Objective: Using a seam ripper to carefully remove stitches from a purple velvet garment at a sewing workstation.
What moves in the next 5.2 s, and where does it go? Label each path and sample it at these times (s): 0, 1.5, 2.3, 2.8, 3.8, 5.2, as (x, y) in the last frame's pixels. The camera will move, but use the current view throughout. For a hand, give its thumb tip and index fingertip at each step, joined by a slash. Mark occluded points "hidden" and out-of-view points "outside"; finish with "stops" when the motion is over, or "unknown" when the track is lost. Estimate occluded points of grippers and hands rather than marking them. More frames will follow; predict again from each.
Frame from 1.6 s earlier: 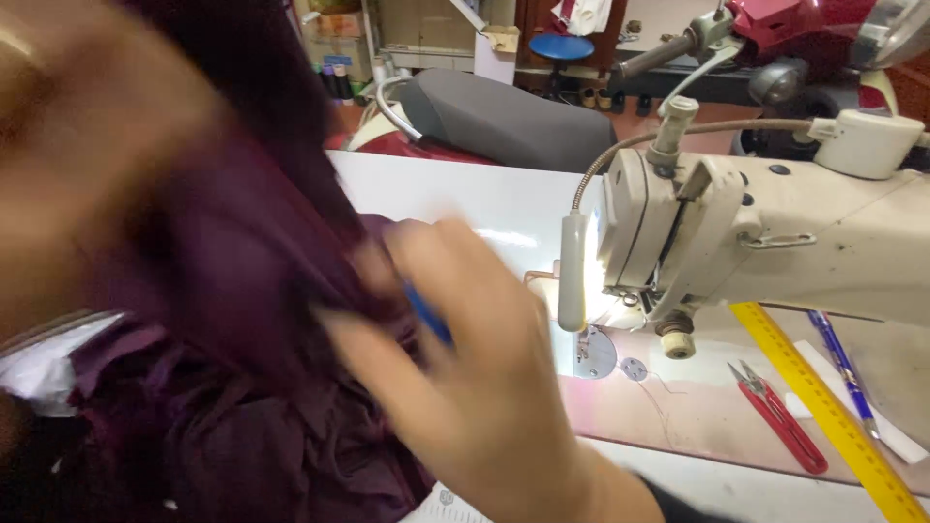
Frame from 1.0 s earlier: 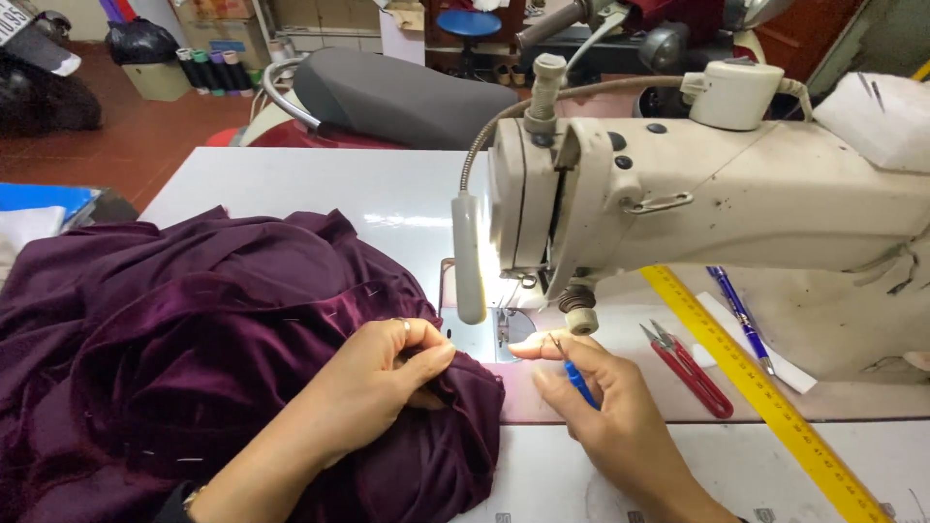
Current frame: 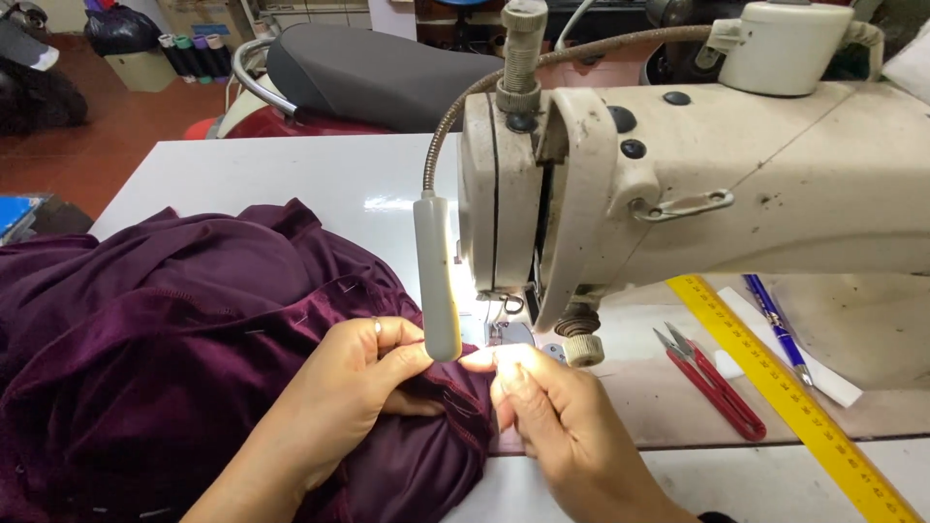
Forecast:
purple velvet garment: (218, 356) (241, 344) (245, 345) stops
left hand: (436, 349)/(421, 374) (437, 368)/(420, 392) (431, 367)/(403, 405) (443, 374)/(421, 402) (443, 372)/(415, 407) (457, 422)/(440, 428)
right hand: (508, 373)/(466, 365) (481, 402)/(467, 373) (483, 399)/(464, 378) (485, 399)/(461, 376) (474, 410)/(465, 386) (500, 383)/(463, 393)

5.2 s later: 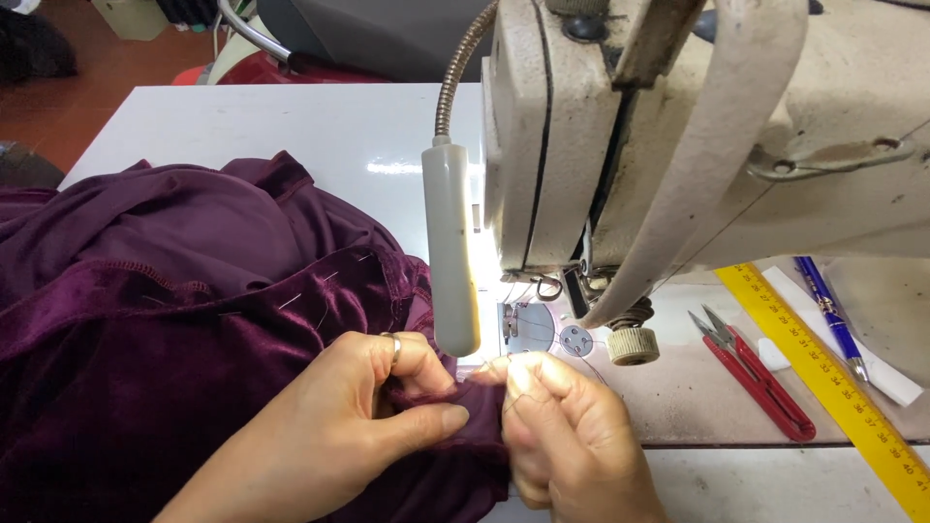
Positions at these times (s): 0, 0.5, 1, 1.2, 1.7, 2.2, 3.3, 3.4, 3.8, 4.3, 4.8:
left hand: (468, 417)/(448, 424) (450, 374)/(445, 393) (438, 361)/(445, 395) (437, 363)/(450, 393) (449, 373)/(450, 396) (444, 367)/(447, 396) (446, 370)/(451, 393) (446, 370)/(449, 396) stops
right hand: (517, 372)/(473, 382) (504, 396)/(471, 379) (487, 400)/(469, 384) (485, 402)/(470, 387) stops

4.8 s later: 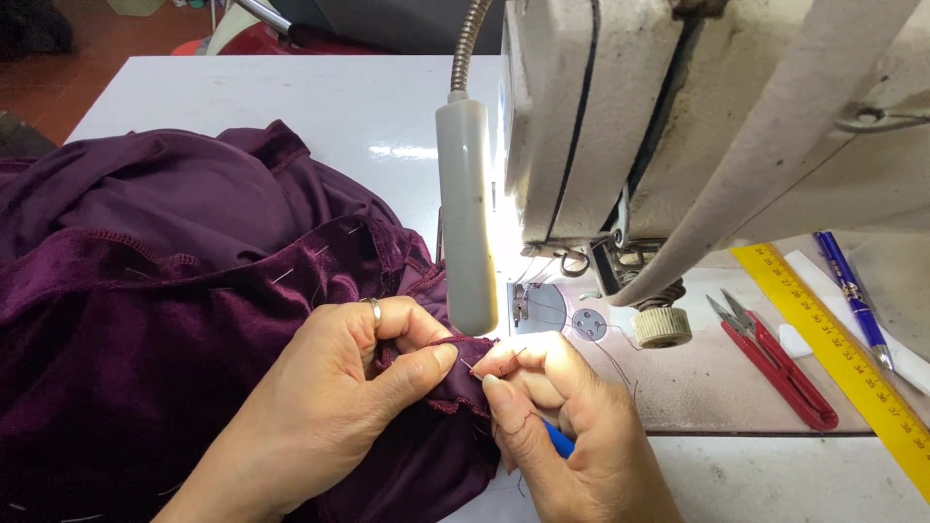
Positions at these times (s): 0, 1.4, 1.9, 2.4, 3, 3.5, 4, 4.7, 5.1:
purple velvet garment: (218, 311) (220, 315) (216, 317) (215, 322) (181, 330) (192, 330) (179, 369) stops
blue seam ripper: (555, 436) hidden (556, 401) (585, 375) (568, 385) (564, 388) (569, 394) (558, 441) (576, 427)
left hand: (455, 349)/(453, 380) (464, 349)/(463, 387) (464, 356)/(459, 397) (441, 343)/(476, 411) (429, 350)/(428, 388) (449, 367)/(438, 409) (435, 419)/(431, 462) (457, 442)/(439, 479) (436, 452)/(426, 496)
right hand: (494, 391)/(482, 383) (549, 377)/(508, 363) (484, 395)/(502, 371) (535, 363)/(544, 366) (500, 393)/(489, 359) (497, 390)/(495, 369) (516, 390)/(529, 397) (483, 466)/(498, 462) (508, 460)/(531, 465)

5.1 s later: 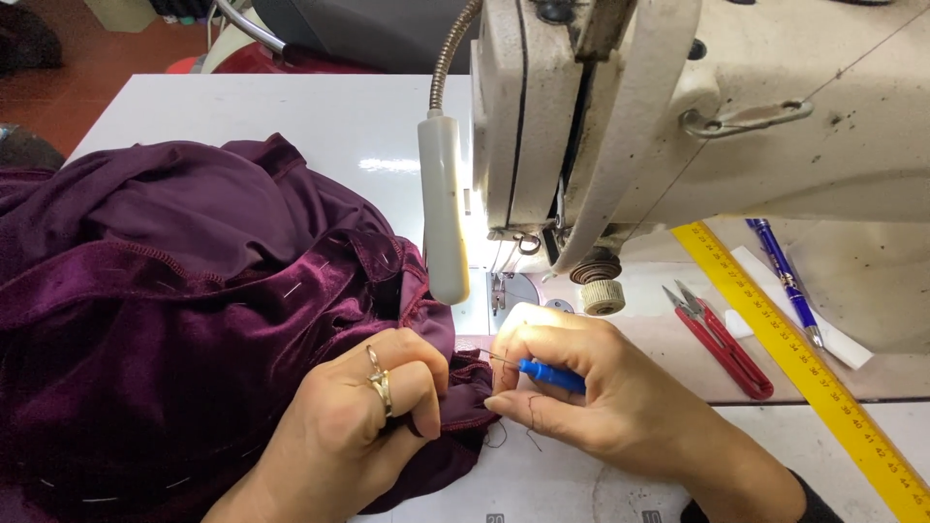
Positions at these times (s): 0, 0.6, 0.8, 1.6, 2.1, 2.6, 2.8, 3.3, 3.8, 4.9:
purple velvet garment: (215, 323) (196, 334) (201, 337) (215, 319) (218, 317) (223, 315) (222, 315) (228, 315) stops
blue seam ripper: (545, 373) (569, 359) (527, 389) (532, 345) (530, 362) (528, 381) (527, 380) (533, 383) stops
left hand: (428, 402)/(421, 432) (415, 399)/(402, 394) (385, 407)/(413, 357) (455, 415)/(441, 424) (435, 316)/(411, 366) (440, 319)/(444, 370) (440, 321)/(443, 374) (445, 321)/(444, 376) (445, 325)/(439, 375) (447, 324)/(433, 378)
right hand: (488, 401)/(508, 407) (521, 369)/(532, 375) (477, 411)/(433, 371) (496, 354)/(480, 345) (506, 329)/(480, 329) (479, 361)/(468, 333) (477, 361)/(466, 332) (481, 358)/(471, 337) (487, 357)/(503, 357) (482, 366)/(480, 343)

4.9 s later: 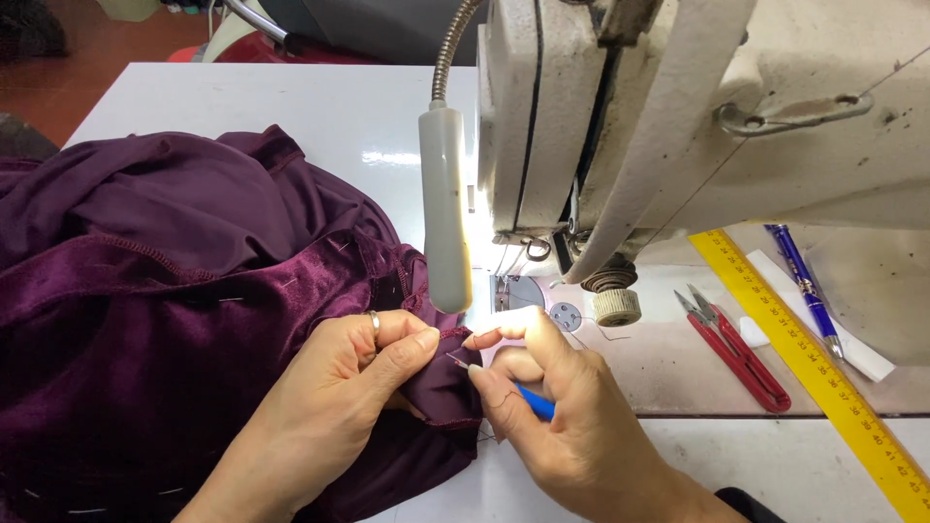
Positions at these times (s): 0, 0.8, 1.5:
right hand: (478, 379)/(476, 354) (486, 376)/(511, 379) (473, 385)/(471, 359)

